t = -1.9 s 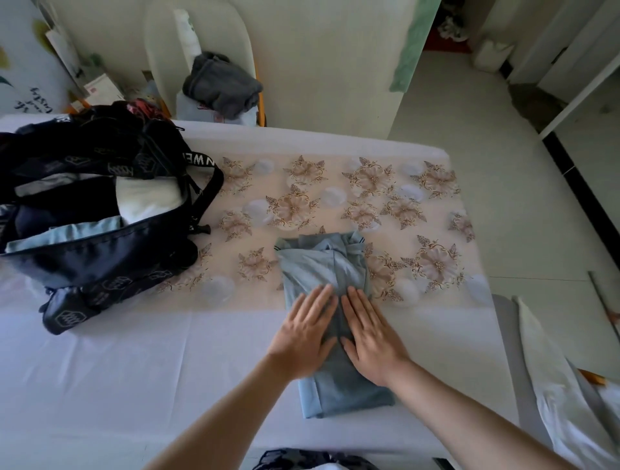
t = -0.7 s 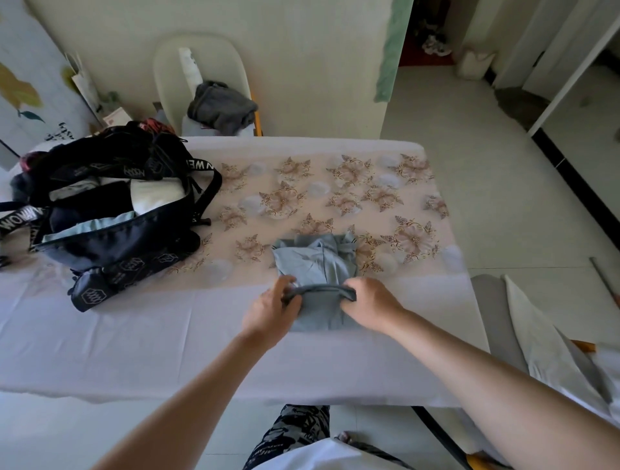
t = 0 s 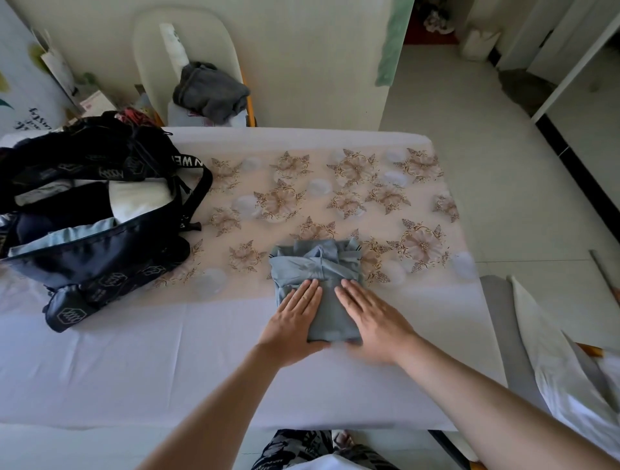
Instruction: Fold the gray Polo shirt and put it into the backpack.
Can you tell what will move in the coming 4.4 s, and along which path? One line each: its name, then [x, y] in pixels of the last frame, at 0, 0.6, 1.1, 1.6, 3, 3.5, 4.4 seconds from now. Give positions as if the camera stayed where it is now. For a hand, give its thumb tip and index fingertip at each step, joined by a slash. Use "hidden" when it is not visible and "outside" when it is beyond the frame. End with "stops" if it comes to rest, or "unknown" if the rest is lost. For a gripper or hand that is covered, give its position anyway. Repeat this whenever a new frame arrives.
gray polo shirt: [318, 289] [324, 278] [314, 260] [306, 263] [257, 272] [31, 210] [6, 218]
left hand: [331, 339]/[318, 286] [296, 281]/[291, 279] [318, 268]/[308, 241] [314, 251]/[290, 249] [245, 269]/[255, 241] [31, 205]/[34, 182] [5, 195]/outside
right hand: [340, 338]/[344, 288] [353, 276]/[361, 275] [321, 260]/[321, 239] [325, 260]/[325, 236] [276, 274]/[266, 246] [68, 207]/[69, 185] [28, 263]/[32, 202]

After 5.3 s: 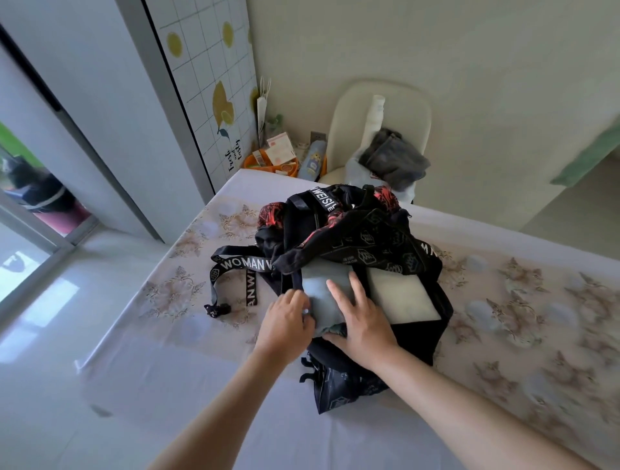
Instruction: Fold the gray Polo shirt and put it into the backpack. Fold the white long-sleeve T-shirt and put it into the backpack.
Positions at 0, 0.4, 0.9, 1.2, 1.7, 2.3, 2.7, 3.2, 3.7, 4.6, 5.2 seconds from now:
left hand: [302, 312]/[304, 313] [318, 345]/[312, 341] [328, 291]/[332, 276] [328, 311]/[325, 281] [504, 336]/[500, 318] outside outside outside unknown
right hand: [323, 331]/[332, 280] [329, 312]/[321, 267] [328, 320]/[332, 275] [334, 316]/[339, 286] [527, 348]/[513, 327] outside outside unknown

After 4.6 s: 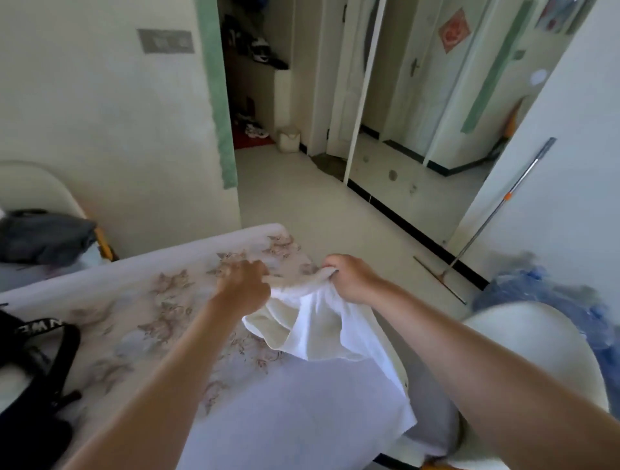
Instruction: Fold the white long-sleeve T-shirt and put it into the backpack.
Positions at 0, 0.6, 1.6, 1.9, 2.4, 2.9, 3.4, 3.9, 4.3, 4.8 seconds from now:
white long-sleeve T-shirt: [320, 320] [294, 306] [270, 283] [263, 279] [193, 376] [191, 382] [185, 365] [118, 323] [38, 261] outside
left hand: [258, 286]/[266, 269] [230, 256]/[237, 259] [267, 329]/[267, 314] [212, 298]/[231, 286] [79, 406]/[124, 374] [86, 390]/[76, 373] [83, 374]/[91, 347] [5, 238]/[21, 241] outside outside
right hand: [339, 272]/[322, 275] [317, 248]/[317, 249] [313, 308]/[307, 305] [278, 289]/[273, 291] [166, 373]/[161, 380] [116, 347]/[130, 335] [152, 297]/[158, 296] [141, 199]/[138, 204] [70, 83]/[101, 86] outside

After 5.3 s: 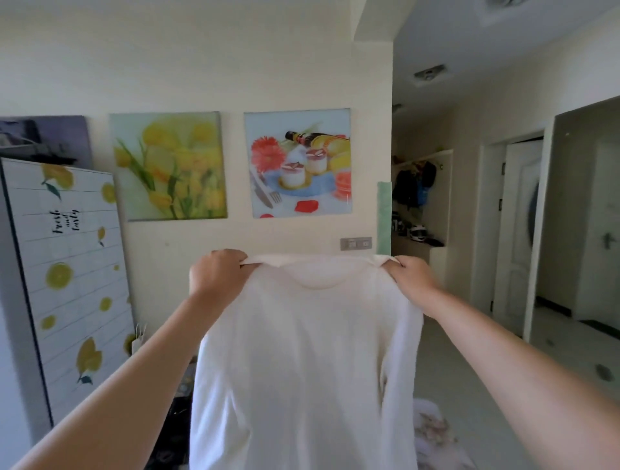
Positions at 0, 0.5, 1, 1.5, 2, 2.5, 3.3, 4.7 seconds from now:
white long-sleeve T-shirt: [308, 373] [346, 405] [350, 469] outside outside outside outside [337, 466]
left hand: [258, 258]/[245, 272] [277, 306]/[276, 315] [291, 367]/[287, 383] [317, 422]/[308, 395] outside/[363, 463] outside/[393, 458] outside outside
right hand: [384, 261]/[384, 277] [411, 305]/[421, 315] [393, 367]/[399, 382] [380, 434]/[375, 414] outside [453, 437]/[453, 418] outside outside

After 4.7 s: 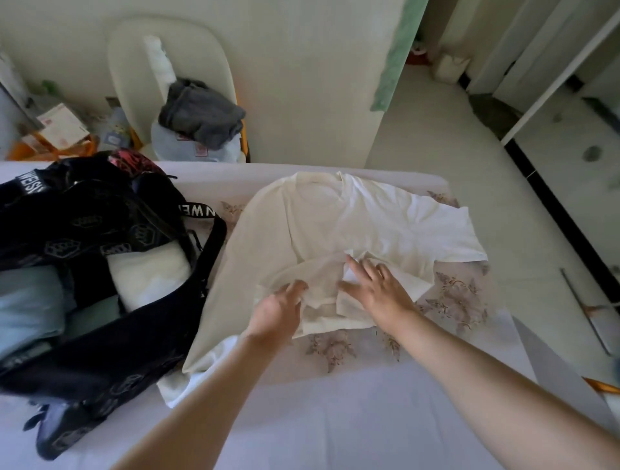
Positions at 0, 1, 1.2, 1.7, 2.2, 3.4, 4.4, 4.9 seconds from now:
white long-sleeve T-shirt: [329, 252] [343, 359] [337, 350] [328, 360] [347, 326] [324, 360] [353, 328] [353, 305]
left hand: [294, 302]/[304, 285] [253, 400]/[271, 388] [231, 389]/[224, 354] [126, 291]/[166, 255] [242, 346]/[277, 327] outside [429, 344]/[433, 312] [462, 245]/[462, 228]
right hand: [376, 299]/[338, 280] [367, 387]/[357, 388] [302, 395]/[289, 383] [237, 317]/[240, 272] [278, 375]/[268, 365] [292, 459]/[298, 462] [459, 338]/[477, 351] [481, 283]/[470, 274]

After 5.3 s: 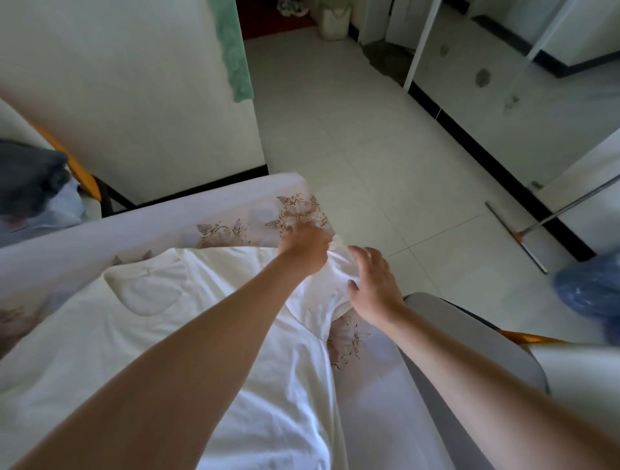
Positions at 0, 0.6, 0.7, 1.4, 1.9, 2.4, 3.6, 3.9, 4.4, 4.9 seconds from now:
white long-sleeve T-shirt: [218, 368] [177, 409] [172, 421] [169, 417] [139, 463] [159, 451] [176, 434] [159, 427] [165, 434] [160, 453]
left hand: [322, 239]/[325, 239] [215, 274]/[226, 263] [190, 292]/[203, 264] [192, 365]/[195, 350] [93, 361]/[101, 353] [64, 462]/[103, 413] [68, 396]/[73, 385] outside [41, 428]/[50, 389] [36, 445]/[51, 427]
right hand: [352, 284]/[350, 250] [313, 271]/[310, 259] [266, 280]/[258, 266] [241, 314]/[265, 282] [180, 348]/[173, 321] [244, 384]/[216, 352] [245, 293]/[232, 278] [232, 287]/[214, 260] [250, 372]/[213, 343] [227, 400]/[194, 364]

